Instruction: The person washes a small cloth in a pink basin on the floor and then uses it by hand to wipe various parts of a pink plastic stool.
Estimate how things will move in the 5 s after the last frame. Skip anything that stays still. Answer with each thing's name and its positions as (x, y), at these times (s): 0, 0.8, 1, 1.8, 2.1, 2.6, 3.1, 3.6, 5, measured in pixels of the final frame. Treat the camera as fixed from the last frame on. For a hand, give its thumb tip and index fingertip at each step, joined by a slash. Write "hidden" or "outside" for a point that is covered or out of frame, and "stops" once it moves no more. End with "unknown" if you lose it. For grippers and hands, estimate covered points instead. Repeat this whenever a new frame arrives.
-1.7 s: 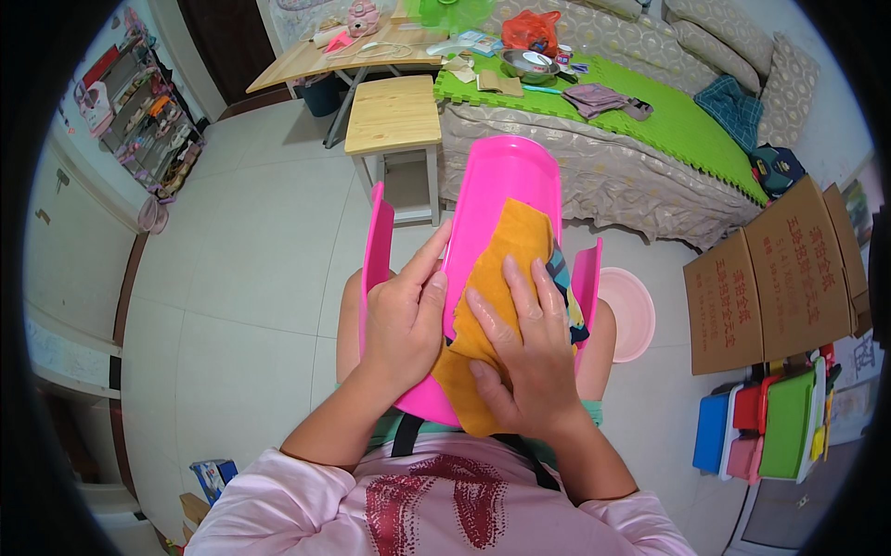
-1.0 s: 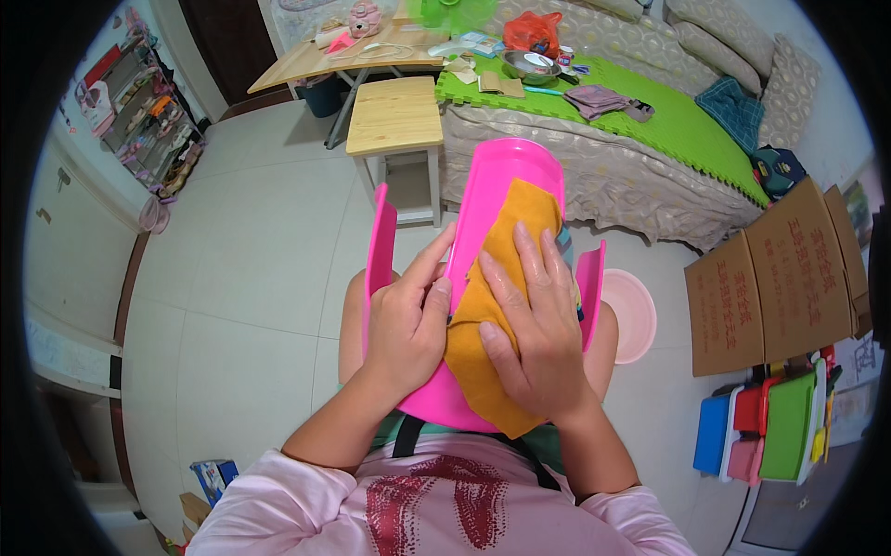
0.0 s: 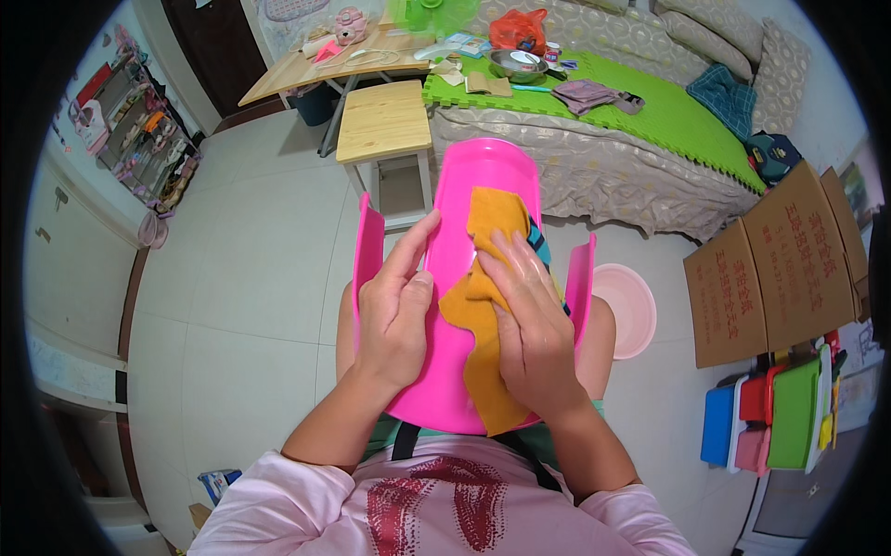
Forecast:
orange and blue patterned cloth: (498, 302) (497, 330) (499, 308) (499, 325) (496, 302) (497, 308) (497, 319) (494, 270) (491, 258)
left hand: (422, 273)/(430, 215) (429, 288)/(436, 223) (427, 300)/(432, 231) (429, 302)/(430, 230) (429, 301)/(424, 227) (428, 297)/(432, 229) (432, 277)/(433, 224) (432, 279)/(432, 223) (424, 285)/(429, 231)
right hand: (505, 303)/(488, 257) (483, 358)/(463, 320) (486, 318)/(490, 255) (485, 346)/(474, 295) (485, 308)/(503, 231) (476, 320)/(491, 250) (475, 332)/(495, 262) (476, 252)/(516, 184) (459, 244)/(464, 181)

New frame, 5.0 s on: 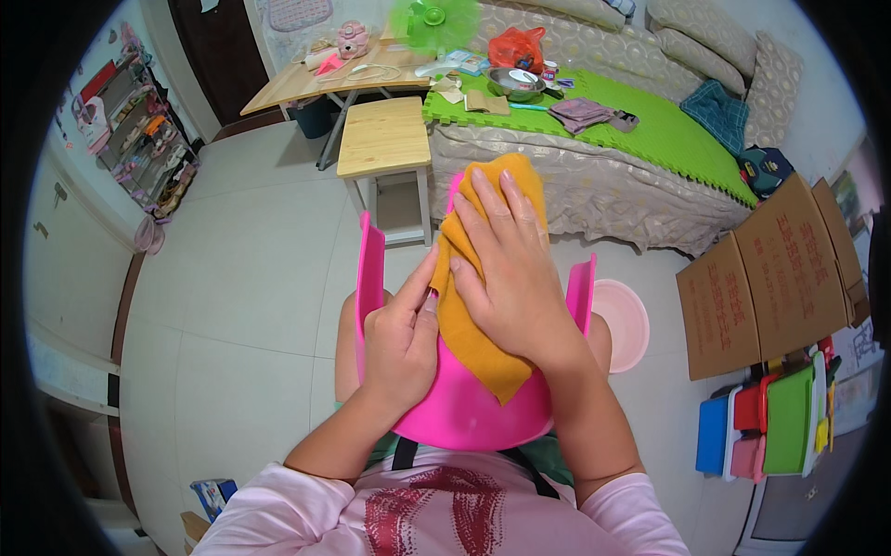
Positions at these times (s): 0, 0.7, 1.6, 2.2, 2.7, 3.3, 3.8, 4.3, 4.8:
orange and blue patterned cloth: (491, 274) (492, 274) (498, 297) (498, 305) (518, 324) (506, 337) (496, 348) (501, 328) (509, 277)
left hand: (427, 300)/(432, 247) (430, 304)/(434, 252) (437, 294)/(441, 282) (449, 293)/(443, 289) (443, 290)/(425, 283) (433, 309)/(454, 289) (440, 306)/(452, 286) (440, 288)/(449, 255) (437, 291)/(441, 251)
right hand: (461, 261)/(466, 200) (459, 265)/(469, 185) (568, 269)/(569, 229) (560, 287)/(530, 270) (579, 329)/(566, 318) (571, 295)/(571, 259) (515, 357)/(525, 328) (472, 344)/(517, 307) (499, 302)/(517, 235)

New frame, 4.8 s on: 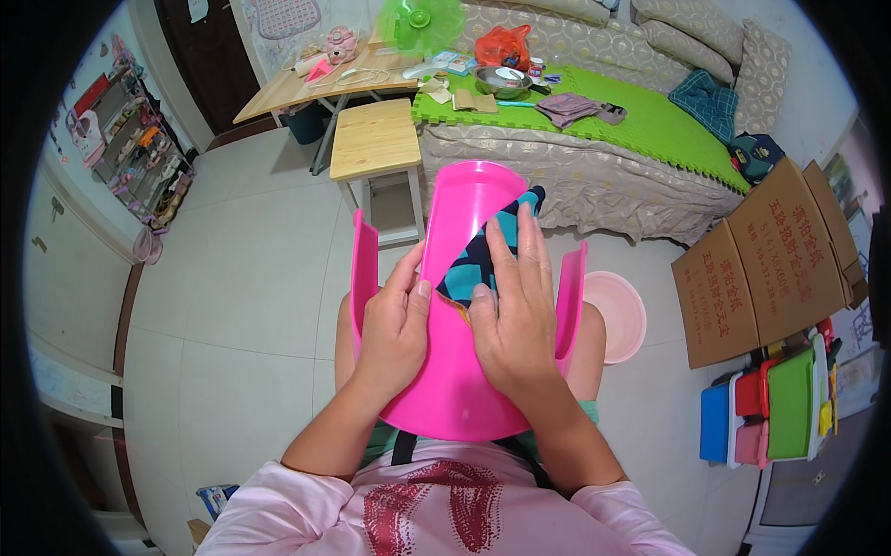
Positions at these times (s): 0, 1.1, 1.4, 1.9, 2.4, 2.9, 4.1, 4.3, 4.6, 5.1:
orange and blue patterned cloth: (494, 264) (485, 273) (487, 289) (483, 261) (478, 244) (474, 243) (476, 246) (478, 250) (477, 267) (479, 254)
left hand: (426, 281)/(429, 243) (424, 291)/(421, 244) (426, 287)/(426, 239) (424, 295)/(422, 235) (420, 302)/(423, 238) (423, 311)/(424, 248) (425, 309)/(425, 246) (425, 313)/(424, 249) stops
right hand: (486, 289)/(500, 224) (472, 284)/(507, 214) (471, 300)/(506, 232) (467, 271)/(503, 201) (456, 270)/(470, 192) (449, 267)/(441, 188) (448, 265)/(452, 195) (448, 272)/(450, 206) (450, 288)/(449, 225) (452, 270)/(449, 207)

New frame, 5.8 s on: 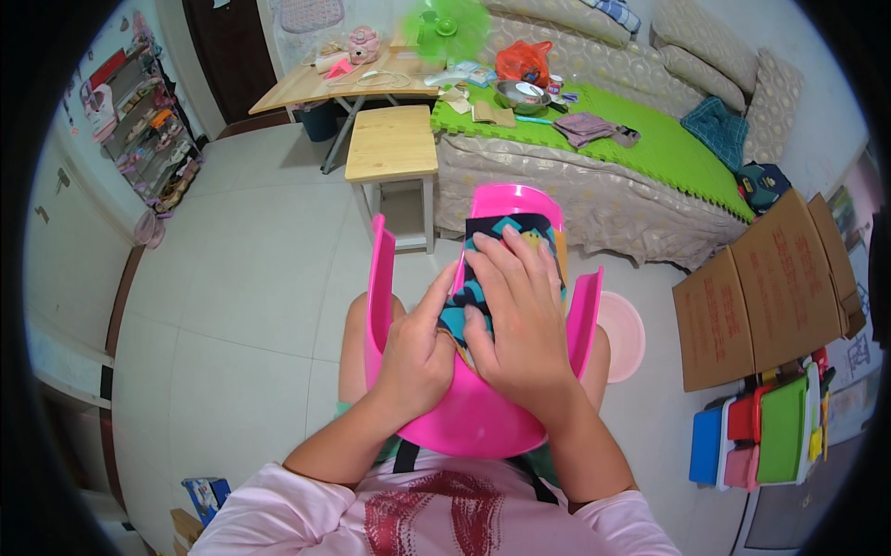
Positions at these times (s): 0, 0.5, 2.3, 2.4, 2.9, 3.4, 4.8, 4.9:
right hand: (477, 314)/(478, 256) (475, 294)/(479, 234) (475, 312)/(475, 254) (475, 313)/(475, 256) (473, 296)/(474, 238) (473, 292)/(475, 235) (474, 304)/(476, 247) (474, 311)/(476, 254)

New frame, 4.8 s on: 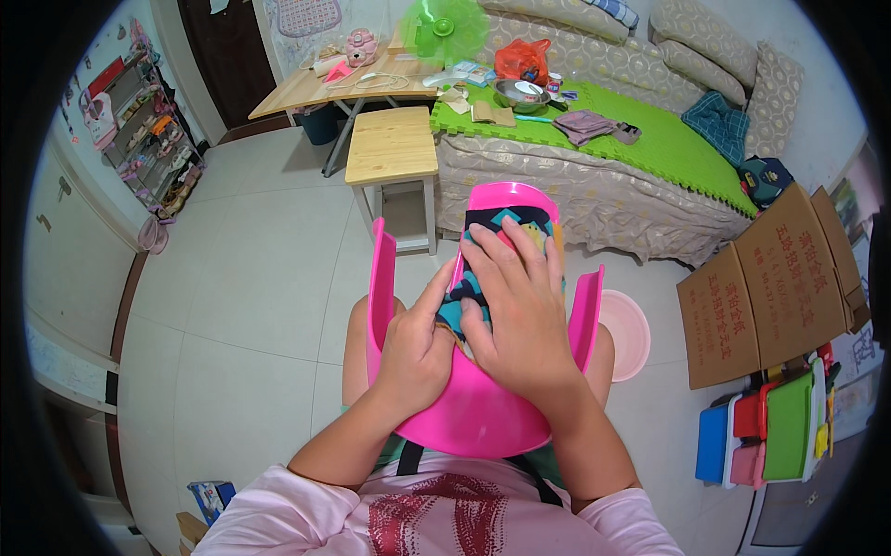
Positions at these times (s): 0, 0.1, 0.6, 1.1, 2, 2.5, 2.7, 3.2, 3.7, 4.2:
orange and blue patterned cloth: (503, 286) (505, 294) (503, 287) (503, 285) (502, 269) (502, 295) (505, 309) (503, 283) (505, 285) (509, 315)
right hand: (474, 307)/(475, 249) (474, 313)/(474, 256) (470, 307)/(472, 246) (472, 305)/(473, 245) (467, 288)/(475, 226) (473, 320)/(471, 261) (477, 334)/(471, 275) (473, 300)/(475, 236) (475, 304)/(482, 236) (477, 340)/(481, 275)

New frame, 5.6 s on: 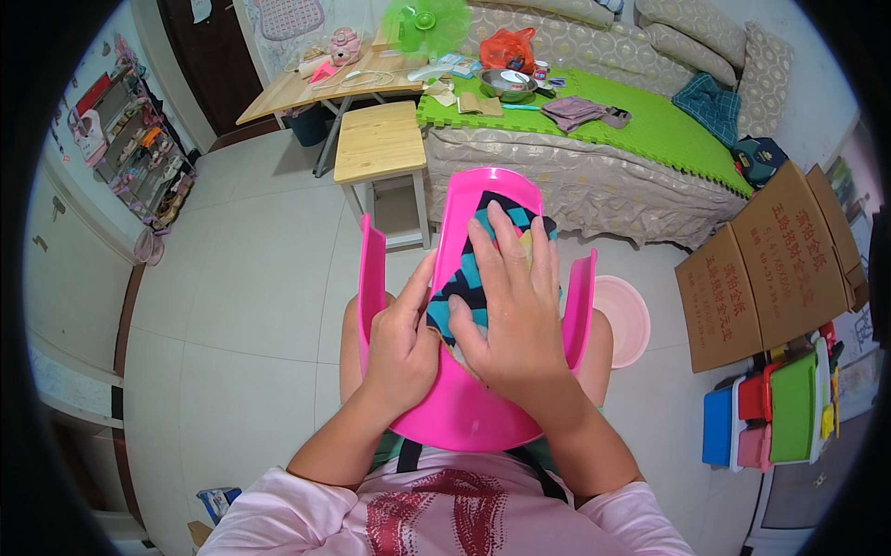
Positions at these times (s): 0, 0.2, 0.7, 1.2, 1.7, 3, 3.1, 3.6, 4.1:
orange and blue patterned cloth: (494, 284) (490, 269) (496, 294) (496, 297) (495, 273) (498, 262) (497, 268) (499, 307) (493, 272)
left hand: (424, 318)/(432, 250) (425, 322)/(432, 252) (428, 310)/(432, 248) (432, 301)/(430, 245) (426, 312)/(433, 247) (437, 299)/(434, 246) stops
right hand: (464, 304)/(483, 226) (463, 289)/(484, 208) (466, 316)/(489, 239) (468, 314)/(490, 239) (474, 289)/(489, 218) (494, 269)/(496, 210) (491, 276)/(492, 218) (498, 317)/(481, 270) (490, 280)/(477, 232)

